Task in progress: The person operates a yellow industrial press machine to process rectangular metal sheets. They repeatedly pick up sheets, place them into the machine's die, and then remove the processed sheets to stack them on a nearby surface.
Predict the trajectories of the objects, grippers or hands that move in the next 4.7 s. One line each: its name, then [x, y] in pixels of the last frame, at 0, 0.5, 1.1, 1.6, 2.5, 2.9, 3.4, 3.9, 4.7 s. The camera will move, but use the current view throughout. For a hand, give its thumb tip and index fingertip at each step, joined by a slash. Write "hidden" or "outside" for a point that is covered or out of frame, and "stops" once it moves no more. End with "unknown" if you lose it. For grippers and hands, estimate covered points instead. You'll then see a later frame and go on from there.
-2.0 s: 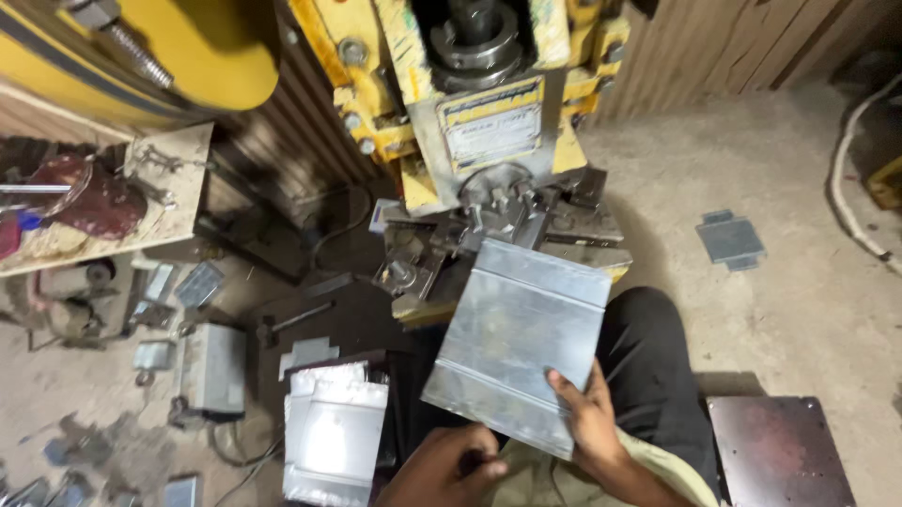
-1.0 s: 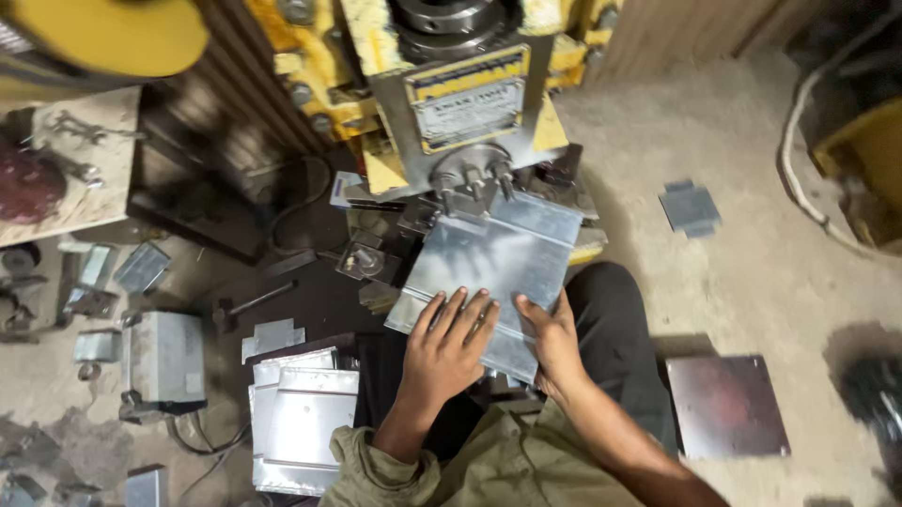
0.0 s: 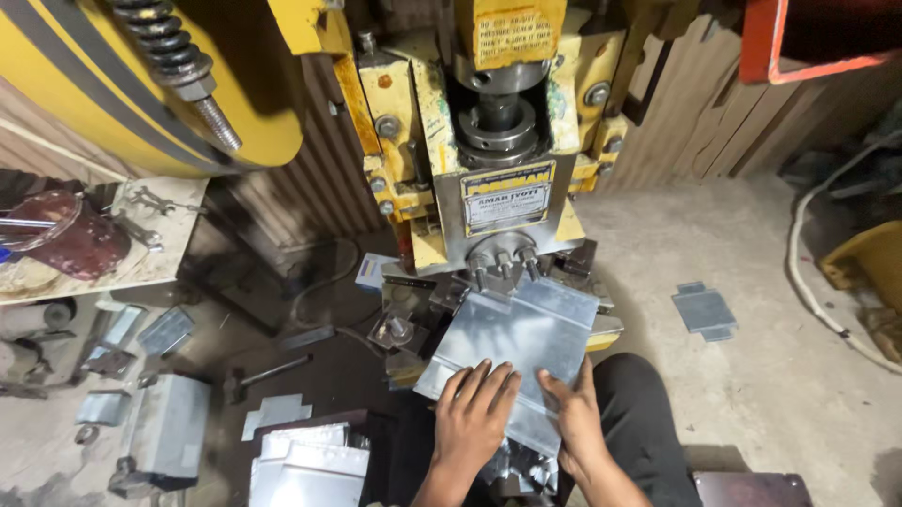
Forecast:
ribbed galvanized metal sheet: [510, 359] [510, 364] [510, 358] [523, 370] [546, 367] [548, 355] [551, 359] [550, 354] [546, 369]
left hand: [505, 395]/[514, 374] [500, 395]/[510, 376] [499, 391]/[510, 374] [503, 456]/[523, 411] [476, 399]/[490, 387] [475, 373]/[486, 370] [479, 375]/[487, 363] [479, 371]/[488, 365] [454, 398]/[473, 376]
right hand: [542, 373]/[561, 344] [540, 377]/[558, 347] [541, 374]/[560, 342] [553, 387]/[569, 358] [596, 414]/[591, 398] [593, 388]/[587, 377] [599, 398]/[599, 382] [596, 390]/[597, 376] [609, 406]/[606, 390]

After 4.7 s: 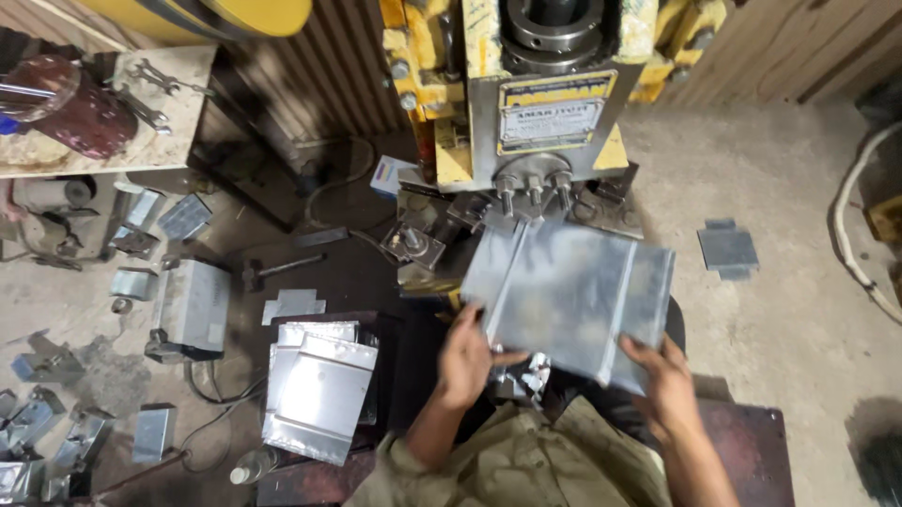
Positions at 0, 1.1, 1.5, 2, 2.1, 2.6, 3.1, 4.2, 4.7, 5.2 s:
ribbed galvanized metal sheet: [567, 299] [532, 285] [531, 284] [550, 357] [556, 333] [558, 284] [563, 281] [559, 293] [668, 340] [776, 359]
left hand: [464, 319]/[486, 298] [489, 331]/[494, 306] [490, 330]/[495, 306] [453, 319]/[486, 312] [477, 330]/[485, 316] [481, 303]/[495, 302] [483, 292]/[502, 293] [480, 306]/[493, 299] [342, 404]/[318, 415] [294, 419]/[279, 415]
right hand: [629, 342]/[626, 325] [570, 296]/[567, 283] [571, 296]/[569, 283] [603, 332]/[602, 318] [635, 292]/[603, 303] [624, 319]/[615, 310] [627, 313]/[618, 302] [626, 319]/[617, 312] [711, 363]/[703, 353] [803, 384]/[809, 363]

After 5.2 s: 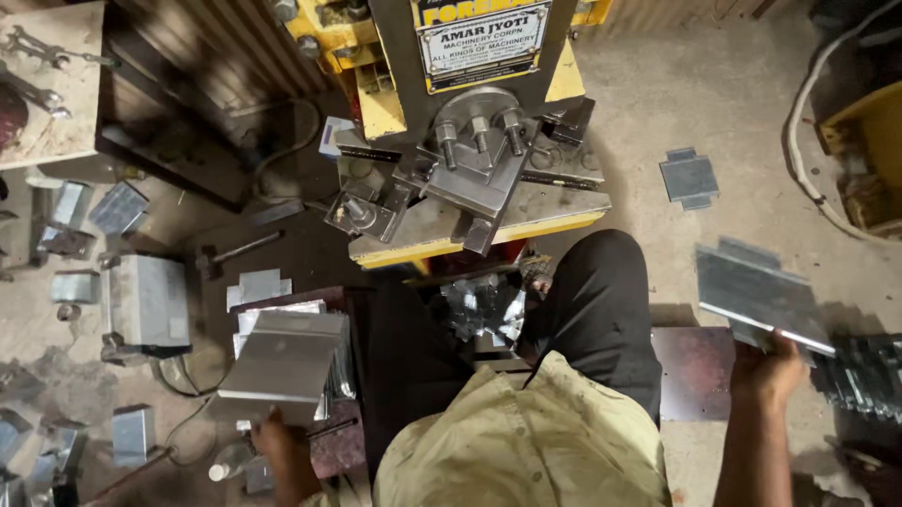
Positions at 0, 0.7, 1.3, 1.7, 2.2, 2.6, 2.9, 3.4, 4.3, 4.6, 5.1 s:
ribbed galvanized metal sheet: [761, 297] [694, 265] stops
ribbed galvanized metal sheet: [285, 361] [445, 308] [515, 282] [516, 259] [515, 253] [552, 304] [563, 269] [565, 242] [553, 270] [526, 270] [513, 279]
left hand: [275, 391]/[260, 388] [397, 374]/[385, 342] [435, 303]/[433, 274] [435, 275]/[438, 252] [428, 261]/[441, 243] [449, 279]/[459, 255] [454, 276]/[479, 266] [457, 237]/[473, 239] [400, 243]/[450, 242] [440, 315]/[446, 287] [462, 320]/[474, 298]
right hand: [787, 319]/[793, 298] [579, 373]/[532, 343] [559, 275]/[565, 252] [559, 245]/[555, 230] [560, 239]/[557, 221] [610, 233]/[578, 231] [632, 273]/[613, 257] [607, 240]/[601, 233] [607, 255]/[595, 247] [650, 229]/[588, 230] [564, 241]/[547, 236]

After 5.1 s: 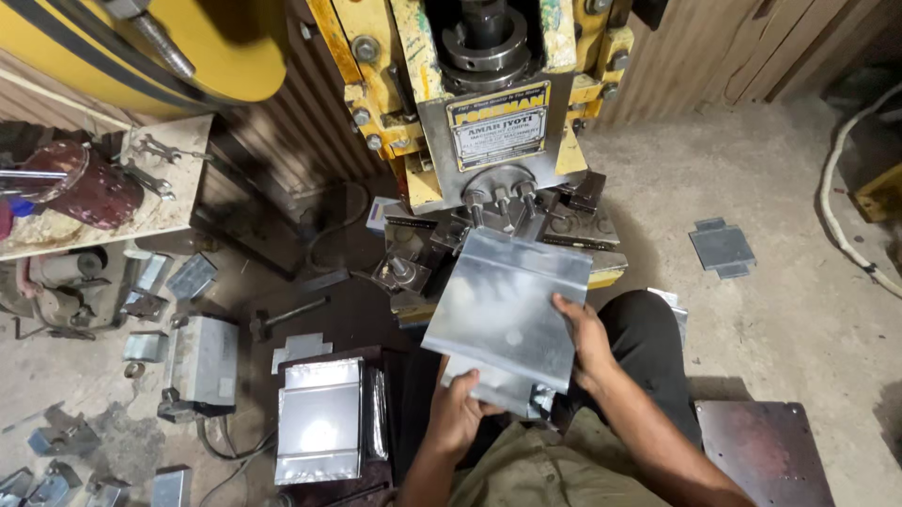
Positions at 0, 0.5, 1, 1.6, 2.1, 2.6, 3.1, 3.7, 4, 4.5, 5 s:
ribbed galvanized metal sheet: [507, 317] [513, 291] [519, 291] [518, 286] [518, 332] [551, 328] [545, 331] [542, 291] stops
left hand: [474, 370]/[485, 351] [468, 331]/[474, 304] [473, 333]/[483, 310] [470, 328]/[480, 299] [450, 330]/[458, 309] [497, 363]/[489, 332] [470, 368]/[490, 358] [467, 312]/[488, 306] [471, 309]/[483, 305] stops
right hand: [560, 296]/[547, 293] [562, 267]/[552, 267] [566, 271]/[562, 267] [565, 269]/[559, 265] [571, 274]/[553, 284] [656, 358]/[611, 344] [604, 358]/[595, 358] [608, 302]/[596, 296] [609, 298]/[596, 292] stops

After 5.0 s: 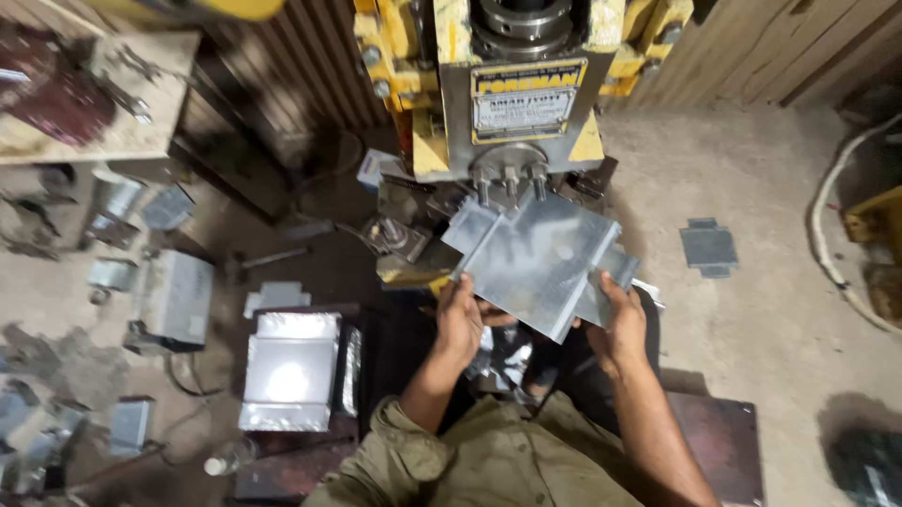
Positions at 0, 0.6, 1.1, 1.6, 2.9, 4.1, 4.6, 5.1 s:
ribbed galvanized metal sheet: [538, 263] [687, 278] hidden hidden hidden hidden hidden hidden
ribbed galvanized metal sheet: [289, 372] [289, 372] [299, 359] [299, 357] [301, 363] [281, 376] [288, 347] [460, 311]
left hand: [463, 275]/[477, 271] [371, 318]/[396, 315] [345, 350]/[328, 344] [300, 346]/[249, 346] [345, 381]/[330, 366] [312, 421]/[303, 429] [262, 397]/[273, 385] [383, 353]/[386, 333]
right hand: [607, 275]/[595, 270] [745, 336]/[740, 319] unknown

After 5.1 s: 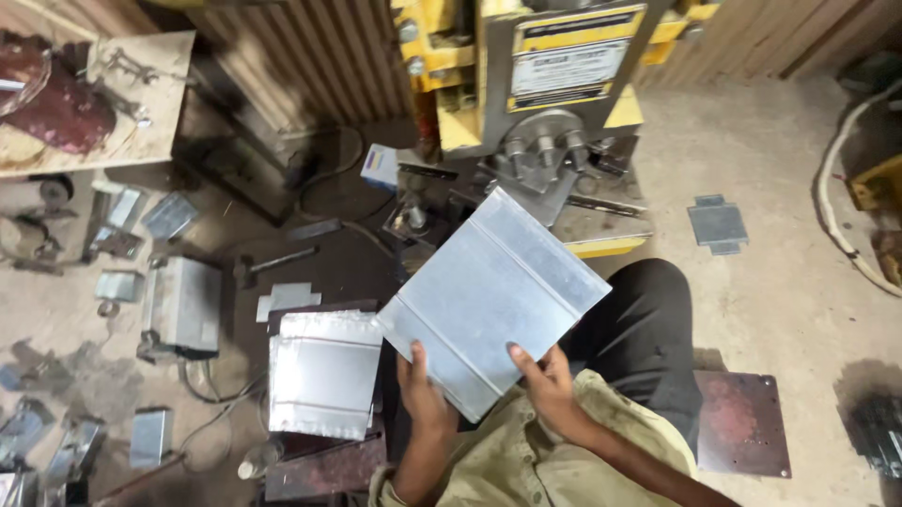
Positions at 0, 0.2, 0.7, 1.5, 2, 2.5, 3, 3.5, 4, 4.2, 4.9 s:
ribbed galvanized metal sheet: [493, 301] [527, 308] [530, 266] [539, 267] [549, 280] [565, 262] [567, 249] [576, 251] [553, 300] [535, 290] [538, 262]
left hand: [413, 347]/[412, 328] [468, 356]/[470, 333] [513, 420]/[510, 410] [512, 313]/[534, 294] [492, 326]/[495, 291] [492, 284]/[490, 274] [488, 259]/[500, 257] [493, 260]/[506, 257] [450, 287]/[469, 277] [470, 327]/[466, 299] [492, 302]/[494, 276]
right hand: [514, 352]/[513, 338] [567, 341]/[561, 321] [579, 292]/[571, 276] [580, 285]/[577, 271] [587, 299]/[586, 283] [681, 259]/[631, 254] [621, 270]/[611, 261] [626, 273]/[617, 265] [631, 280]/[606, 277] [660, 276]/[598, 272] [578, 273]/[580, 253]

